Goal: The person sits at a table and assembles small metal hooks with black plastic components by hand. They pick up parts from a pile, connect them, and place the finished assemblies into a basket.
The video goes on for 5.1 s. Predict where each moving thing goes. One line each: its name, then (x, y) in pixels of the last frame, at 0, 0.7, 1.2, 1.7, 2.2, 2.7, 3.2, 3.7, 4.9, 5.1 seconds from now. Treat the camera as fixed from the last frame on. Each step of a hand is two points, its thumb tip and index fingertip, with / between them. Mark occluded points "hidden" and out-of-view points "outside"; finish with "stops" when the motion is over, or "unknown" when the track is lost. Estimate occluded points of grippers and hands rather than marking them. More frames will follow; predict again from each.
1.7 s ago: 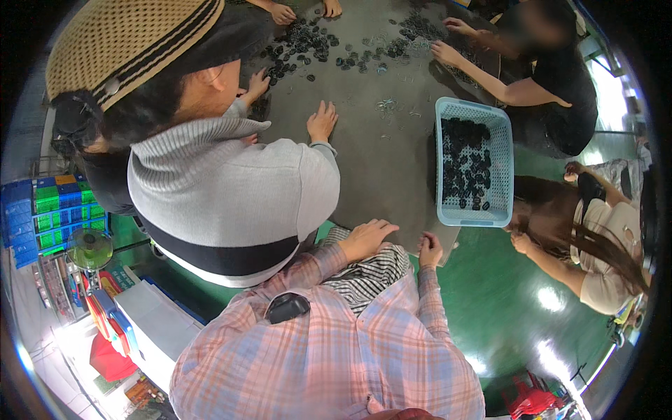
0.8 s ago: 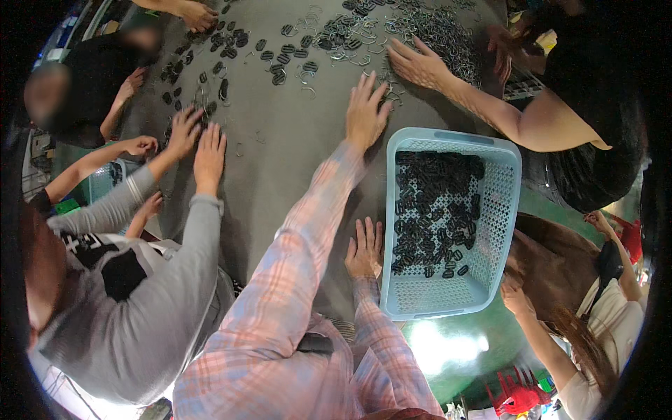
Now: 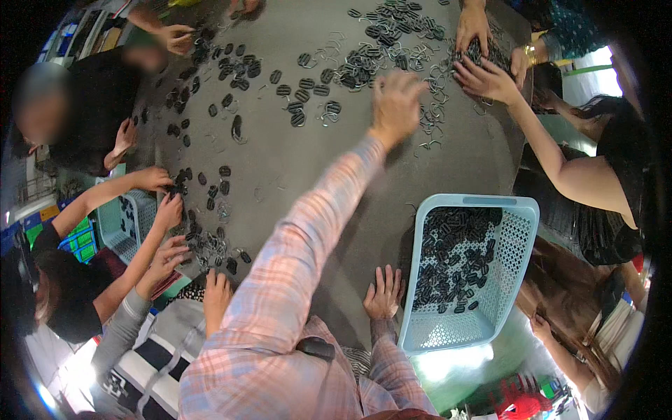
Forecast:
left hand: (415, 98)/(419, 79) (381, 166)/(388, 142) (375, 156)/(369, 148) (414, 115)/(405, 99) (381, 137)/(370, 126) (332, 212)/(321, 201) (326, 175)/(327, 169) (367, 129)/(357, 123) (350, 210)/(343, 202) (326, 222)/(318, 212)
right hand: (372, 286)/(378, 269) (373, 286)/(378, 267) (371, 279)/(376, 262) (366, 281)/(370, 263) (366, 281)/(370, 263) (368, 280)/(373, 262) (371, 281)/(375, 265) (373, 283)/(378, 267) (346, 226)/(355, 220) (343, 237)/(352, 228)

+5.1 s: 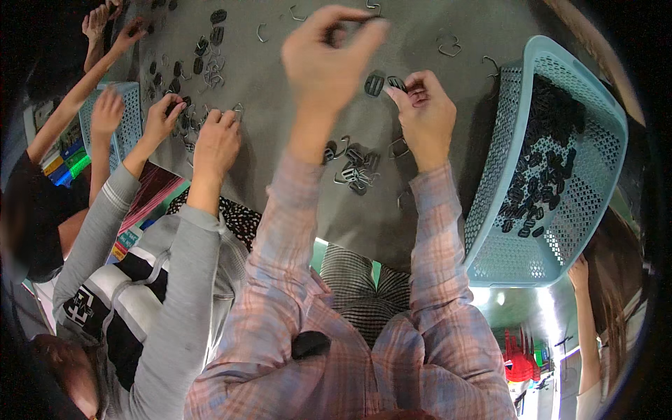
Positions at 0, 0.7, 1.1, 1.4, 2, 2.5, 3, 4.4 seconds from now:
left hand: (377, 35)/(361, 25) (318, 171)/(312, 162) (352, 184)/(344, 179) (356, 185)/(347, 175) (306, 156)/(295, 150) (321, 171)/(317, 169) (319, 173)/(320, 170) (294, 181)/(310, 171)
right hand: (393, 89)/(407, 79) (376, 140)/(380, 115) (357, 157)/(366, 148) (389, 155)/(395, 160) (361, 162)/(366, 153) (338, 145)/(347, 143) (333, 173)/(337, 160) (377, 135)/(387, 130)

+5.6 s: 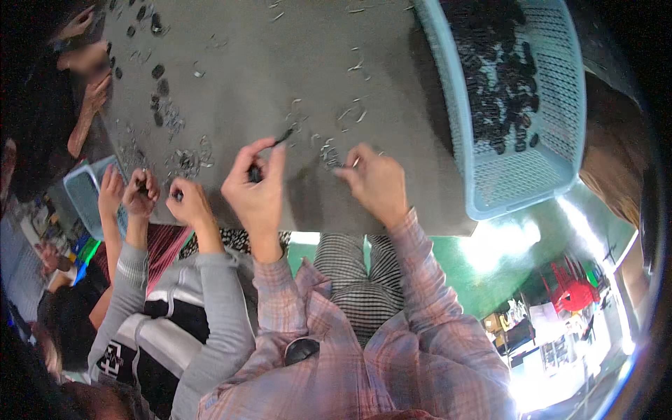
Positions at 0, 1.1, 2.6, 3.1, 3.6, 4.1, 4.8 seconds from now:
left hand: (284, 147)/(276, 141) outside (317, 48)/(311, 42) (305, 81)/(306, 69) (335, 105)/(326, 96) (294, 109)/(285, 101) (300, 23)/(277, 2)
right hand: (348, 168)/(363, 161) (384, 143)/(373, 126) (372, 150)/(375, 127) (370, 129)/(379, 118) (382, 132)/(384, 124) (387, 133)/(393, 132) (512, 135)/(534, 114)

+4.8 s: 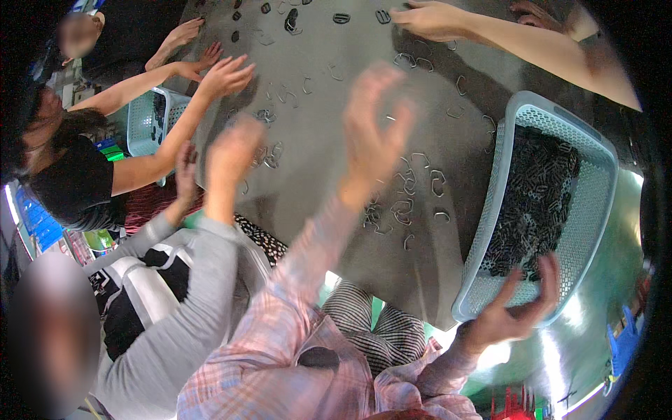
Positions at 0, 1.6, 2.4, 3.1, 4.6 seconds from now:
bunch of small metal hooks: (399, 199) (395, 217) (377, 184) hidden hidden
left hand: (409, 108)/(401, 80) (381, 203)/(382, 181) (426, 224)/(361, 191) (414, 156)/(371, 119) (389, 391)/(420, 401)
right hand: (514, 263)/(537, 253) (397, 255)/(414, 231) (413, 271)/(429, 251) (411, 261)/(426, 241) (434, 146)/(453, 128)

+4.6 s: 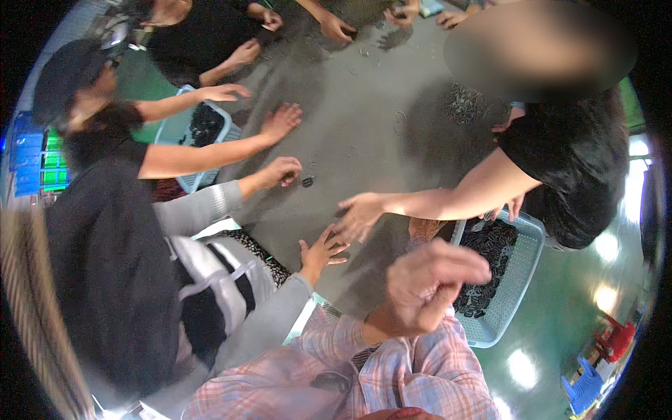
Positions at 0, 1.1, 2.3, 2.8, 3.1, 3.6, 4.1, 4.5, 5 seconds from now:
light blue plastic basket: (491, 271) (491, 271) (477, 241) (414, 207) (329, 154) (262, 99) (228, 102) (227, 92) (318, 70)
left hand: (448, 276)/(462, 265) (357, 314)/(361, 307) (312, 258)/(316, 254) (315, 220)/(314, 205) (293, 213)/(287, 191) (296, 153)/(291, 147) (273, 132)/(279, 126) (273, 127)/(282, 118) (343, 146)/(332, 132)
right hand: (420, 216)/(436, 206) (384, 306)/(386, 297) (463, 272)/(459, 269) (434, 268)/(438, 262) (397, 215)/(399, 214) (315, 113)/(331, 84) (245, 112)/(208, 96) (239, 112)/(198, 96) (348, 151)/(401, 122)

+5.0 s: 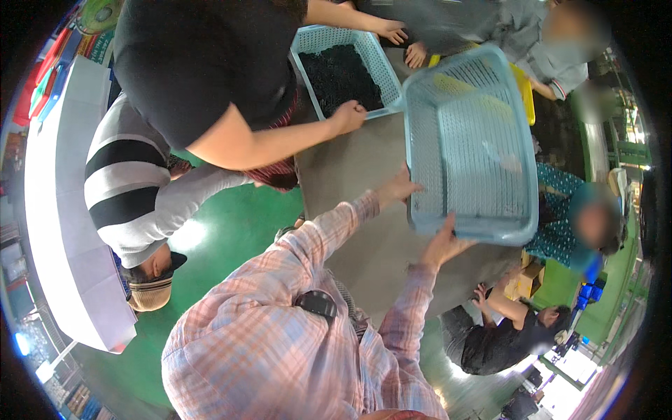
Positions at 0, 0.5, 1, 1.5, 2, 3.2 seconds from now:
light blue plastic basket: (469, 147) (404, 301) (400, 300) (398, 302) (398, 302) (393, 300)
left hand: (422, 186)/(412, 163) (326, 332)/(333, 321) (304, 331)/(310, 320) (338, 213)/(335, 187) (357, 156)/(350, 132) (340, 268)/(346, 266)
right hand: (453, 213)/(481, 222) (384, 326)/(382, 317) (373, 318)/(367, 309) (352, 321)/(342, 308) (340, 326)/(323, 310) (340, 309)/(340, 303)

